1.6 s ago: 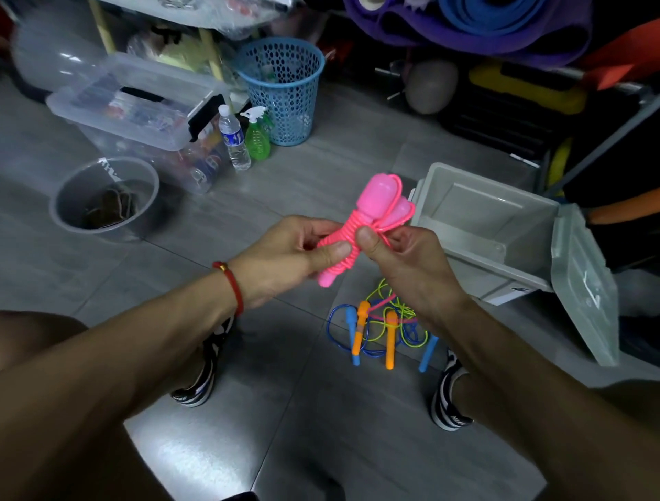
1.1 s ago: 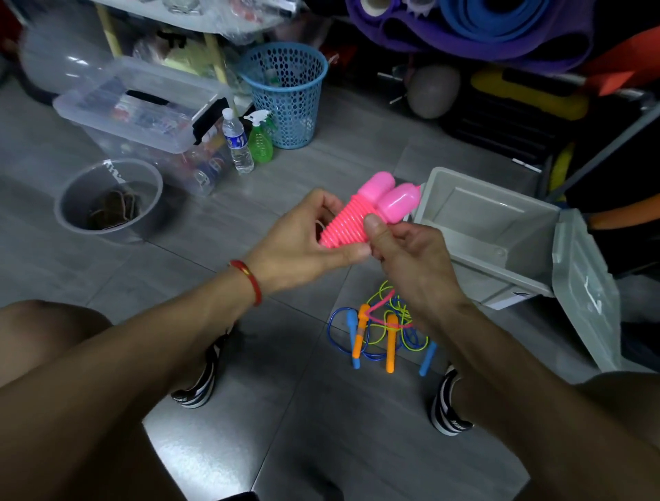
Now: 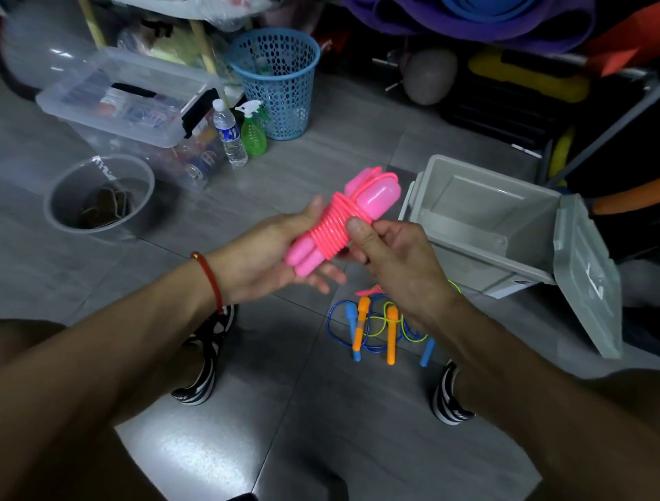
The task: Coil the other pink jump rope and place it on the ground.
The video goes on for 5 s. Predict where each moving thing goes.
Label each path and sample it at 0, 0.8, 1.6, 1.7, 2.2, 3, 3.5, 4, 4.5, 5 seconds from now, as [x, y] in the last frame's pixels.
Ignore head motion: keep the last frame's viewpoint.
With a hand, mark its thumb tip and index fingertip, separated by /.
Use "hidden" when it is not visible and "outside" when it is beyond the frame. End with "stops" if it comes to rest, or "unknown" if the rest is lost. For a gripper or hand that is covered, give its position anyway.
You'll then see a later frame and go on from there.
pink jump rope: [340, 222] [355, 224] [341, 256] [339, 254] [343, 248] [334, 238] [335, 237] [334, 240] [328, 248] [328, 252]
left hand: [333, 200]/[349, 237] [354, 247]/[339, 209] [337, 271]/[352, 238] [336, 269]/[348, 224] [347, 238]/[351, 226] [346, 242]/[347, 207] [346, 246]/[356, 200] [344, 253]/[350, 224] [343, 250]/[340, 239] [344, 248]/[344, 240]
right hand: [350, 220]/[361, 257] [353, 218]/[350, 255] [356, 263]/[353, 261] [349, 268]/[352, 260] [349, 223]/[371, 228] [366, 234]/[359, 232] [349, 239]/[355, 225] [355, 246]/[359, 242] [348, 257]/[350, 242] [342, 262]/[353, 243]

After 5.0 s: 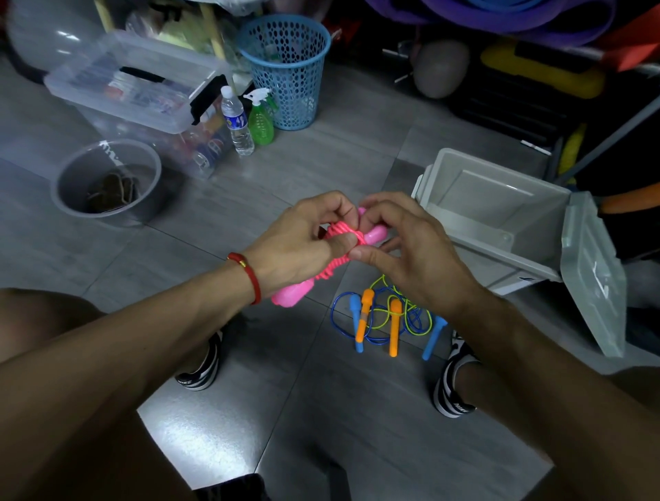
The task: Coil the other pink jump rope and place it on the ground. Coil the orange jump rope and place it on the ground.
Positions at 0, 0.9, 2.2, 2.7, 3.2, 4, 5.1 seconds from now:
pink jump rope: [338, 240] [350, 220] [391, 217] [483, 216] outside [595, 433] [577, 408]
orange jump rope with yellow cord: [386, 312] [386, 312] [386, 312] [386, 312] [386, 312] [386, 312] [399, 305]
left hand: [355, 236]/[354, 228] [381, 236]/[362, 210] [438, 245]/[412, 189] [474, 248]/[477, 198] [606, 276]/[631, 249] [462, 270]/[494, 269] [379, 252]/[388, 234]
right hand: [352, 250]/[363, 231] [389, 209]/[398, 215] [427, 233]/[418, 226] [540, 197]/[538, 202] outside [581, 432]/[589, 432] [358, 307]/[371, 302]

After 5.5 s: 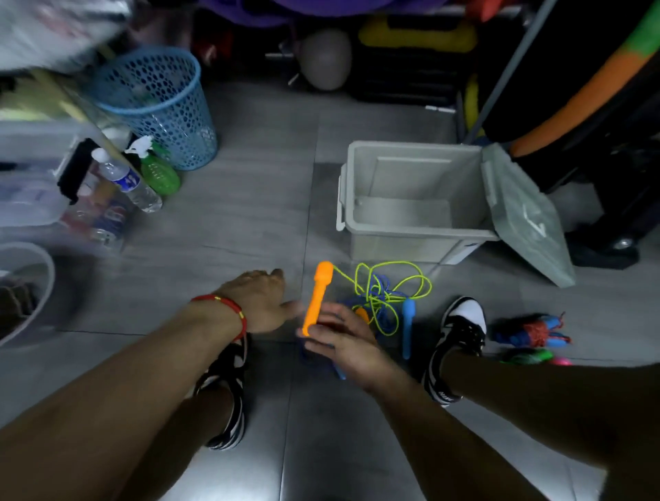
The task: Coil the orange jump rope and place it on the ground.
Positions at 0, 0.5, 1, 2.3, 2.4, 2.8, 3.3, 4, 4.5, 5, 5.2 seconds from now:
orange jump rope with yellow cord: [345, 292] [341, 280] [351, 274] [329, 301] [329, 303] [316, 264] [335, 302] [339, 283] [327, 289] [319, 312] [321, 327]
blue jump rope: [382, 315] [382, 315] [382, 315] [364, 345] [363, 346] [392, 319] [363, 316] [387, 306] [382, 334] stops
left hand: [304, 301]/[278, 282] [312, 312]/[305, 299] [251, 276]/[236, 196] [333, 296]/[335, 293] [300, 264]/[296, 287] [158, 224]/[162, 230] [359, 281]/[355, 258] [304, 275]/[287, 226] [246, 191]/[260, 216] [253, 284]/[247, 288] [331, 329]/[328, 268]
right hand: [309, 337]/[314, 314] [342, 327]/[336, 305] [392, 247]/[401, 257] [329, 263]/[339, 261] [347, 269]/[362, 274] [409, 224]/[406, 231] [344, 243]/[352, 247] [407, 240]/[394, 252] [430, 278]/[429, 290] [398, 199]/[397, 208] [353, 253]/[355, 257]

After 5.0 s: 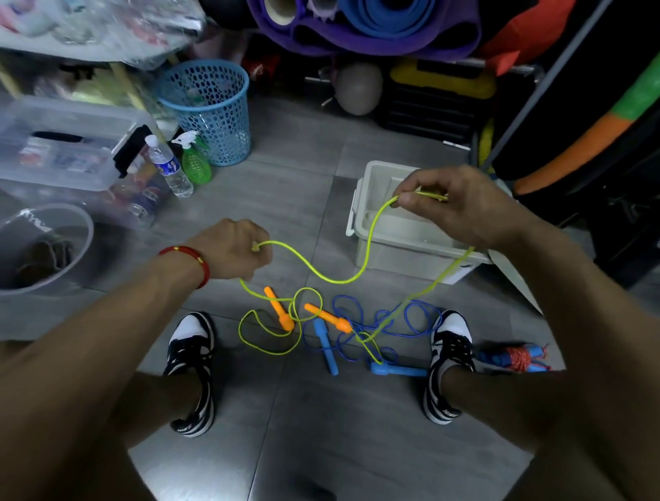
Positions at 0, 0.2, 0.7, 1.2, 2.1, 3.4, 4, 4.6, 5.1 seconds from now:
orange jump rope with yellow cord: [320, 294] [320, 305] [308, 294] [302, 297] [260, 329] [237, 283] [321, 310] [350, 273] [359, 255]
left hand: [270, 255]/[265, 259] [329, 296]/[334, 251] [225, 254]/[225, 255] [304, 233]/[305, 252] [274, 276]/[286, 326] [214, 281]/[212, 286] [329, 309]/[345, 304] [356, 285]/[357, 284] [353, 272]/[358, 282]
right hand: [397, 197]/[395, 205] [356, 232]/[357, 238] [428, 277]/[428, 293] [374, 260]/[392, 269] [292, 224]/[289, 248] [287, 309]/[280, 314] [357, 221]/[345, 217] [359, 213]/[360, 232] [376, 187]/[383, 212]

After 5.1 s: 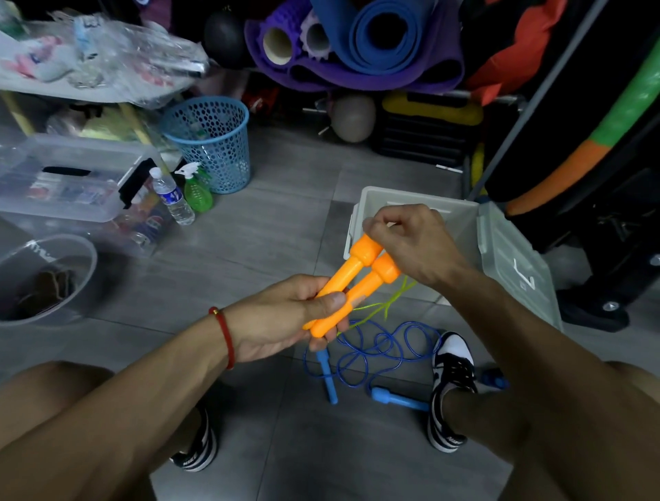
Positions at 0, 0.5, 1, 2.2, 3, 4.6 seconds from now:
orange jump rope with yellow cord: [353, 283] [324, 232] [301, 214] [336, 330] [304, 256] [334, 334]
left hand: [347, 300]/[352, 309] [327, 259]/[340, 260] [309, 238]/[318, 233] [313, 342]/[316, 348] [284, 275]/[267, 258] [304, 326]/[311, 307]
right hand: [367, 217]/[374, 241] [380, 213]/[370, 239] [332, 270]/[324, 293] [348, 293]/[351, 288] [314, 312]/[312, 327] [354, 304]/[361, 291]

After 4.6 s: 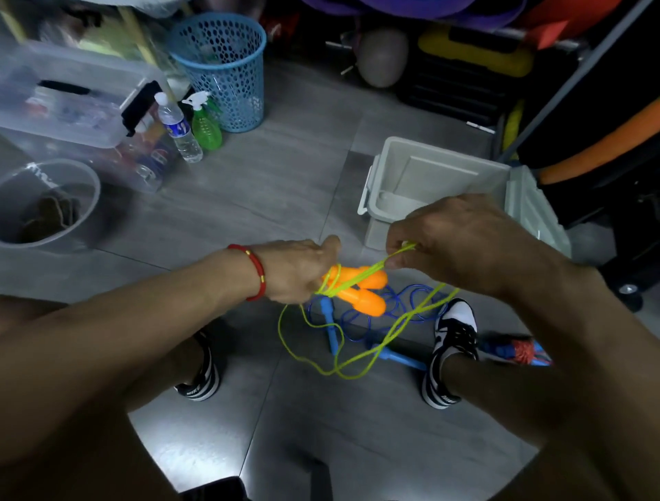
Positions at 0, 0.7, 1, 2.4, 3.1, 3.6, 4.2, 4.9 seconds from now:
orange jump rope with yellow cord: [349, 286] [422, 326] [378, 200] [381, 200] [331, 187] [326, 182] [367, 270] [385, 274]
right hand: [377, 256]/[385, 243] [363, 256]/[365, 244] [337, 248]/[335, 259] [365, 191]/[358, 221] [351, 216]/[339, 235] [359, 247]/[348, 259] [360, 240]/[372, 230] [382, 253]/[376, 257]

